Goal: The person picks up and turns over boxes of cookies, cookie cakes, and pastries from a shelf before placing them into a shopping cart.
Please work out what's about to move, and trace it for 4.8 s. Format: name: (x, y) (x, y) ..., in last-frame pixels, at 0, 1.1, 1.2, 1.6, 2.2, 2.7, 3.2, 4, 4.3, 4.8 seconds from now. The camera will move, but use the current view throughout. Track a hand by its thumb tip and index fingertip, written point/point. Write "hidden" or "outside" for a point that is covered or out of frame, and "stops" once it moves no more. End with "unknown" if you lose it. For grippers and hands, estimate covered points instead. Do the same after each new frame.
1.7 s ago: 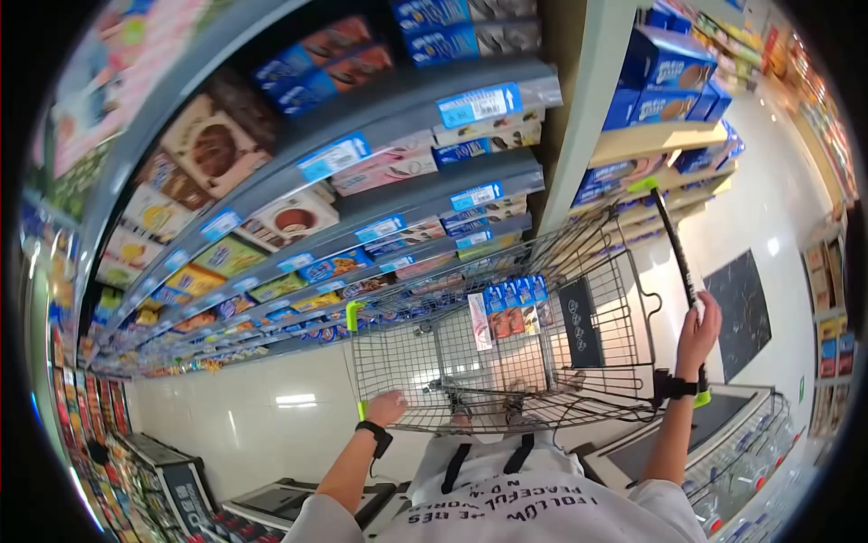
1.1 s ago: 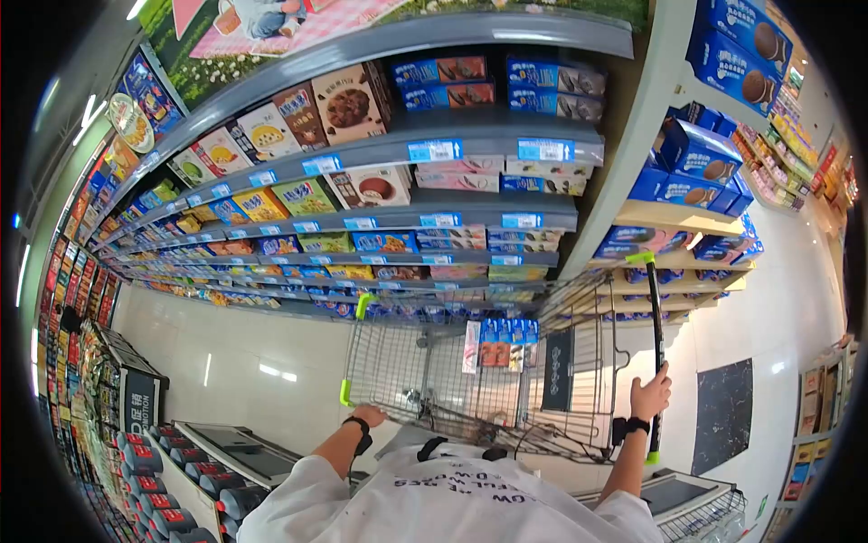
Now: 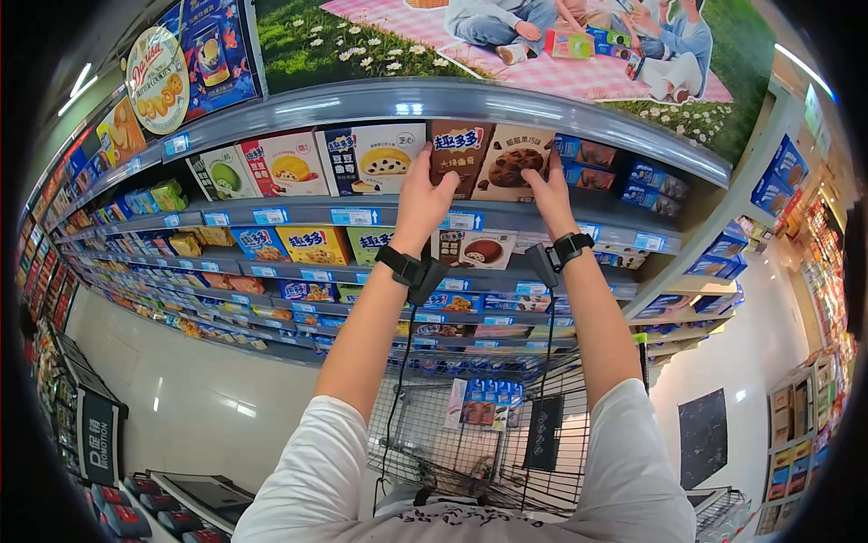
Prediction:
brown and cream chocolate cookie box: (491, 160) (508, 168) (510, 172) (527, 221) (570, 367) (571, 401) (604, 404) (611, 402) (617, 400) (599, 408)
brown and cream chocolate cookie box: hidden hidden hidden (522, 183) (495, 395) (501, 427) (512, 421) (511, 408) (518, 414) (506, 416)
left hand: (452, 174)/(427, 145) (468, 175)/(438, 142) (471, 181)/(441, 144) (468, 221)/(441, 174) (469, 402)/(469, 386) (476, 443)/(465, 421) (477, 447)/(464, 423) (478, 445)/(480, 417) (482, 443)/(479, 417) (456, 436)/(466, 420)
right hand: (528, 167)/(543, 142) (535, 177)/(540, 154) (538, 182)/(543, 157) (552, 224)/(575, 183) (609, 389)/(606, 376) (625, 428)/(619, 415) (654, 439)/(647, 423) (645, 448)/(647, 430) stops

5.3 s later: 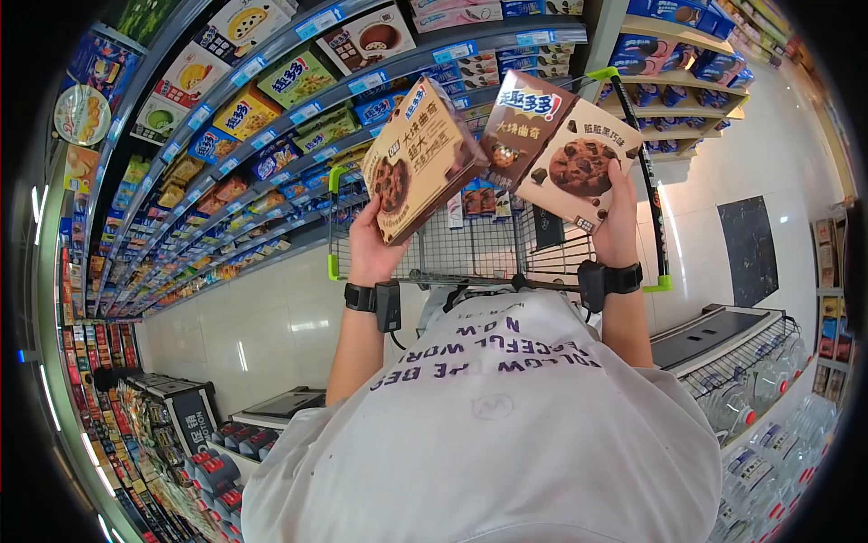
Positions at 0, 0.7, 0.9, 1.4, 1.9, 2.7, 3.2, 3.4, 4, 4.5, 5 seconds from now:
brown and cream chocolate cookie box: (559, 149) (512, 193) (496, 195) (460, 215) (435, 205) (367, 218) (360, 212) (380, 213) (416, 218) (437, 227) (466, 225)
brown and cream chocolate cookie box: (420, 159) (429, 186) (428, 187) (402, 212) (395, 207) (356, 207) (341, 196) (341, 198) (339, 202) (327, 212) (320, 213)
left hand: (375, 194)/(394, 182) (396, 202)/(419, 191) (408, 209)/(434, 204) (416, 219)/(439, 205) (404, 208)/(424, 196) (356, 206)/(380, 196) (308, 199)/(343, 172) unknown
right hand: (614, 164)/(602, 153) (574, 172)/(543, 167) (550, 175)/(524, 171) (506, 181)/(498, 176) (462, 201)/(458, 178) (362, 214)/(390, 191) (347, 214)/(366, 191) (380, 219)/(385, 192) (471, 228)/(437, 207) (514, 235)/(465, 209) (553, 236)/(499, 204)

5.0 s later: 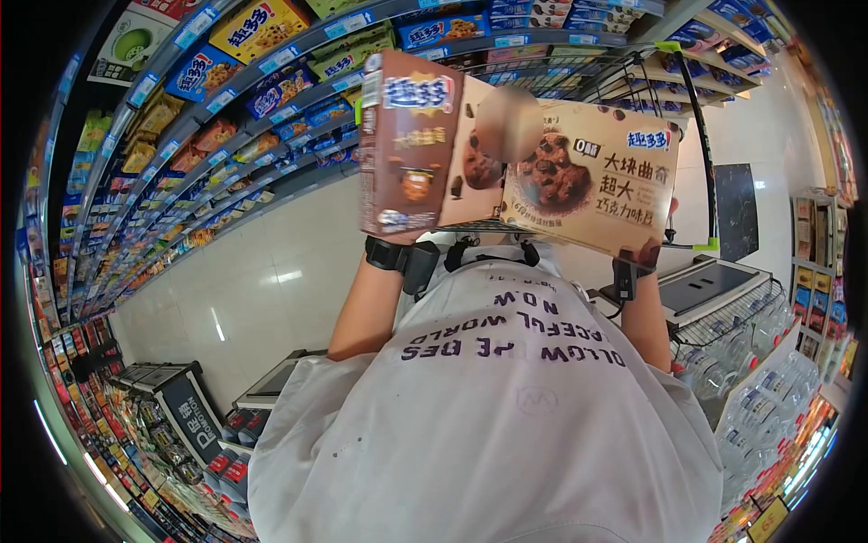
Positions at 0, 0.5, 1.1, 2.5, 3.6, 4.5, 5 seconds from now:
brown and cream chocolate cookie box: (591, 176) (602, 170) (602, 164) (602, 179) (576, 163) hidden hidden
brown and cream chocolate cookie box: (434, 147) (435, 127) (464, 133) (496, 220) (489, 129) (484, 140) (460, 140)
left hand: (383, 158)/(423, 140) (363, 126)/(430, 104) (343, 147)/(405, 111) (392, 201)/(416, 177) (415, 117)/(424, 106) (439, 121)/(435, 133) (444, 144)/(434, 138)
right hand: (678, 202)/(641, 165) (686, 205)/(640, 160) (670, 195)/(644, 179) (645, 241)/(636, 184) (613, 160)/(598, 141) (506, 155)/(503, 162) (466, 163)/(467, 173)

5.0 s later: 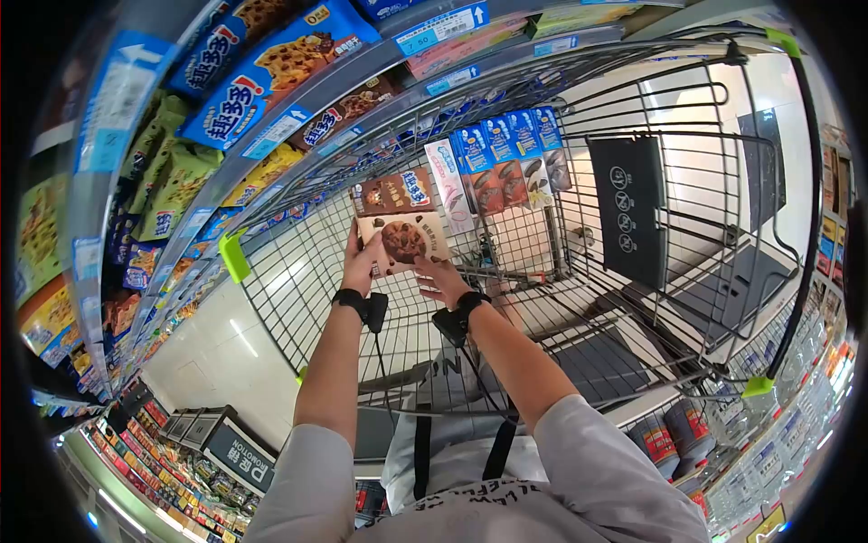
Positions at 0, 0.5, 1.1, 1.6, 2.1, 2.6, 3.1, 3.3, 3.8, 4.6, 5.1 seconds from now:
brown and cream chocolate cookie box: (400, 221) (407, 200) (396, 228) stops
left hand: (377, 236)/(362, 218) (379, 206)/(380, 201) (362, 414)/(348, 387) (373, 421)/(358, 402) unknown
right hand: (418, 258)/(425, 256) (425, 244)/(421, 246) (493, 411)/(501, 388) outside unknown

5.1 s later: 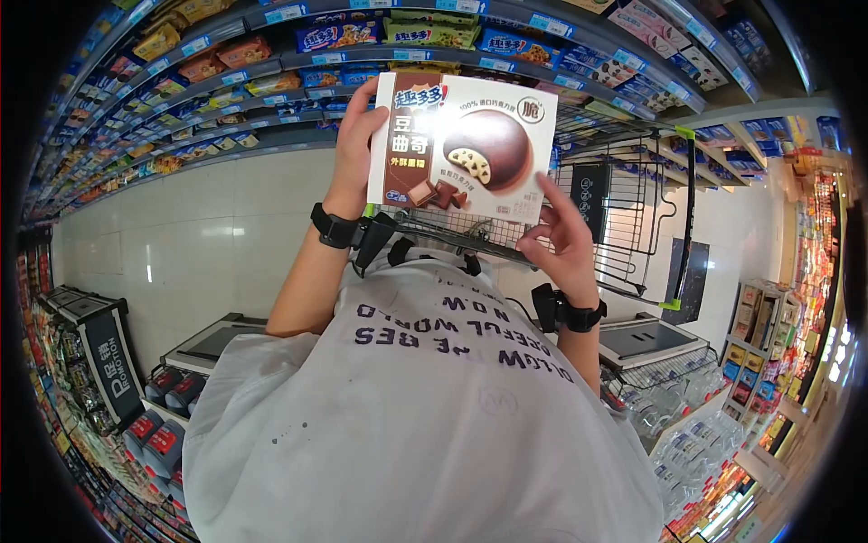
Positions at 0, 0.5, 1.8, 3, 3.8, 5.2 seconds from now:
white and brown chocolate cookie cake box: (461, 147) (424, 176) (434, 191) (454, 194) (461, 176) (461, 204)
left hand: (382, 110)/(392, 82) (357, 111)/(381, 90) (353, 123)/(384, 118) (374, 151)/(416, 108) (374, 133)/(397, 112) (386, 134)/(411, 137)
right hand: (527, 237)/(558, 167) (502, 256)/(509, 199) (489, 252)/(495, 201) (509, 231)/(519, 194) (515, 238)/(522, 223) (523, 255)/(523, 210)

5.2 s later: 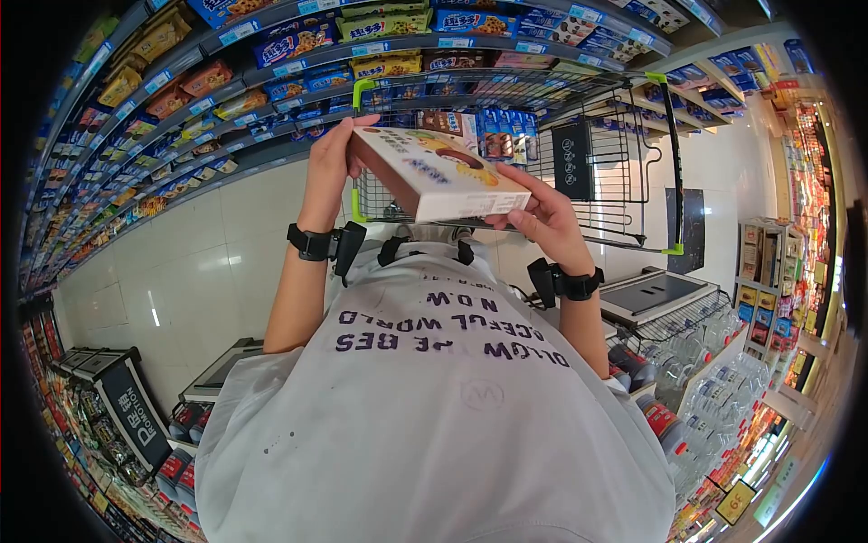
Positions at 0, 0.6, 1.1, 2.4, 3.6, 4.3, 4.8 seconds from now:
white and brown chocolate cookie cake box: (437, 174) (441, 161) (413, 196) (397, 137) stops
left hand: (351, 121)/(377, 120) (358, 119)/(370, 148) (358, 155)/(362, 182) (407, 135)/(405, 136) outside unknown
right hand: (509, 213)/(501, 169) (526, 189)/(505, 196) (469, 177)/(463, 179) (489, 145)/(486, 150) outside unknown

